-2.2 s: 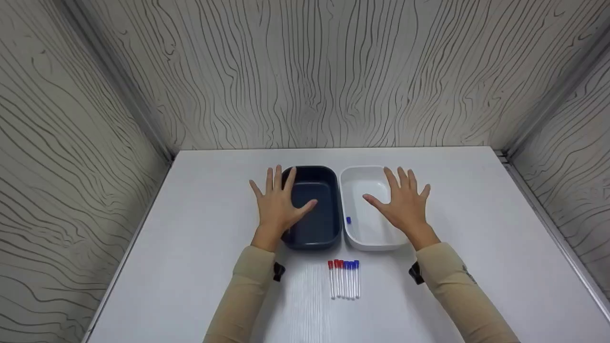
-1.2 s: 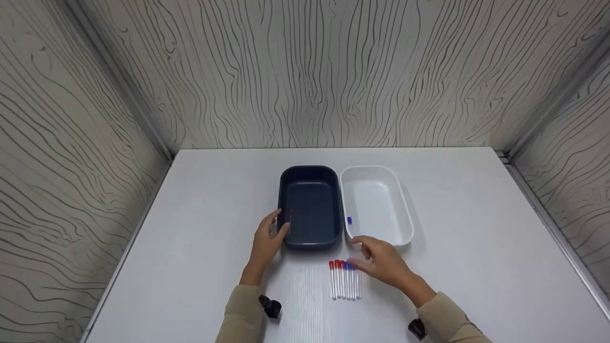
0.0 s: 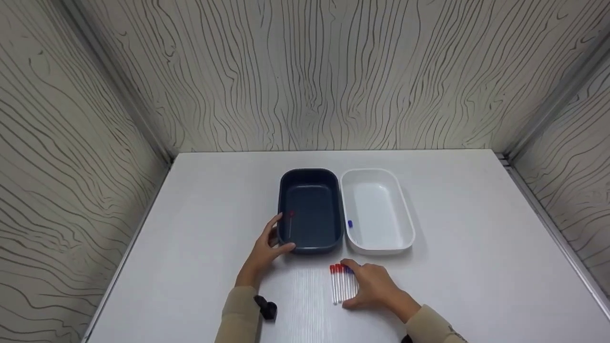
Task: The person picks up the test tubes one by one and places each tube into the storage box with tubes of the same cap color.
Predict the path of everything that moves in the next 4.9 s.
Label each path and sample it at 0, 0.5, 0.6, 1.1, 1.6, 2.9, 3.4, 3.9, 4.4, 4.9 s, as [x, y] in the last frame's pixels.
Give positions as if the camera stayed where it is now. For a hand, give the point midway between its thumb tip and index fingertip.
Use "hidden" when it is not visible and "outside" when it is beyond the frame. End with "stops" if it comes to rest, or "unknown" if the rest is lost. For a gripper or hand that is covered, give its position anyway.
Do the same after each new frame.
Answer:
red-capped test tube: [343, 283] [342, 275] [341, 272] [329, 253] [323, 233] [300, 227] [299, 230] stops
right hand: [349, 292] [348, 282] [347, 279] [334, 260] [328, 240] [308, 232] [305, 236] [308, 238] [307, 233] [319, 248]

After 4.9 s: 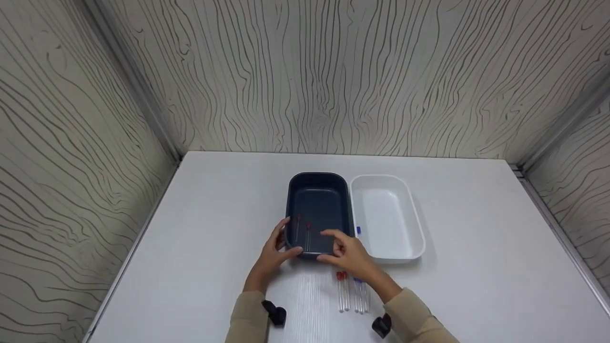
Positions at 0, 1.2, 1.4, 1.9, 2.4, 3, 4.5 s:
red-capped test tube: [346, 292] [346, 292] [346, 292] [344, 290] [343, 290] [343, 279] [323, 232]
right hand: [326, 253] [353, 300] [352, 299] [351, 299] [349, 299] [349, 285] [329, 239]

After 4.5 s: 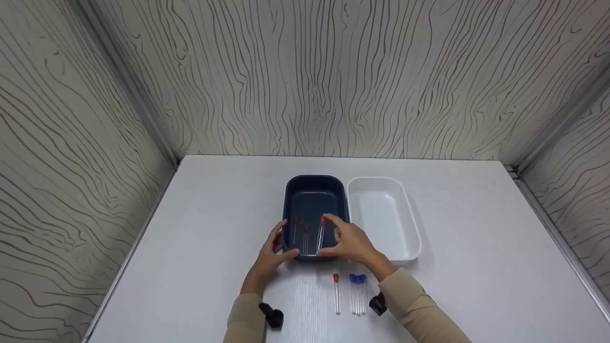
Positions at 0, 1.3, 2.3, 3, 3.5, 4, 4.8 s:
red-capped test tube: [320, 234] [303, 234] [302, 239] stops
right hand: [327, 241] [309, 241] [310, 244] [315, 245] [321, 253] [331, 270] [342, 297]

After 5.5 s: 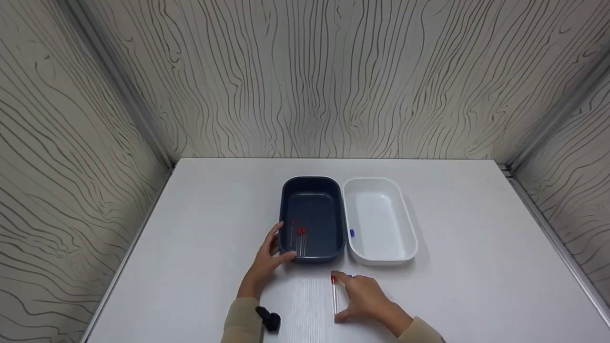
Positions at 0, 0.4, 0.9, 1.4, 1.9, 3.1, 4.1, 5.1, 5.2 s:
red-capped test tube: [335, 296] [335, 297] [332, 294] [330, 287] [324, 275] [313, 239] [302, 237] [297, 239] [296, 239]
right hand: [340, 303] [341, 305] [338, 302] [335, 295] [330, 282] [318, 246] [309, 244] [303, 246] [303, 246]

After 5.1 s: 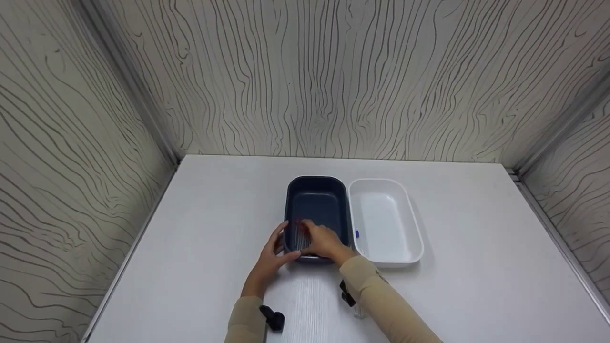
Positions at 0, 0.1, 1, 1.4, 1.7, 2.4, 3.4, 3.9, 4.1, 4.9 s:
right hand: [307, 246] [307, 246] [308, 243] [313, 241] [319, 241] [346, 253] [420, 257] stops

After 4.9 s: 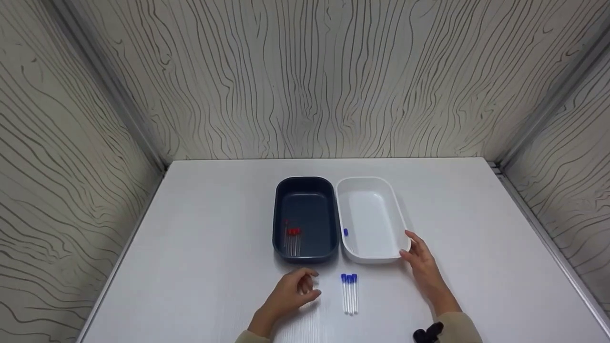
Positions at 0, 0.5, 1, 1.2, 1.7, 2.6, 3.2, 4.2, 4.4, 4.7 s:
blue-capped test tube: [344, 293] [344, 293] [344, 293] [345, 294] [346, 294] [351, 289] [360, 274] [379, 242] [380, 237] [382, 234]
left hand: [326, 292] [346, 301] [352, 301] [353, 300] [355, 302] [359, 297] [369, 282] [388, 250] [389, 245] [392, 242]

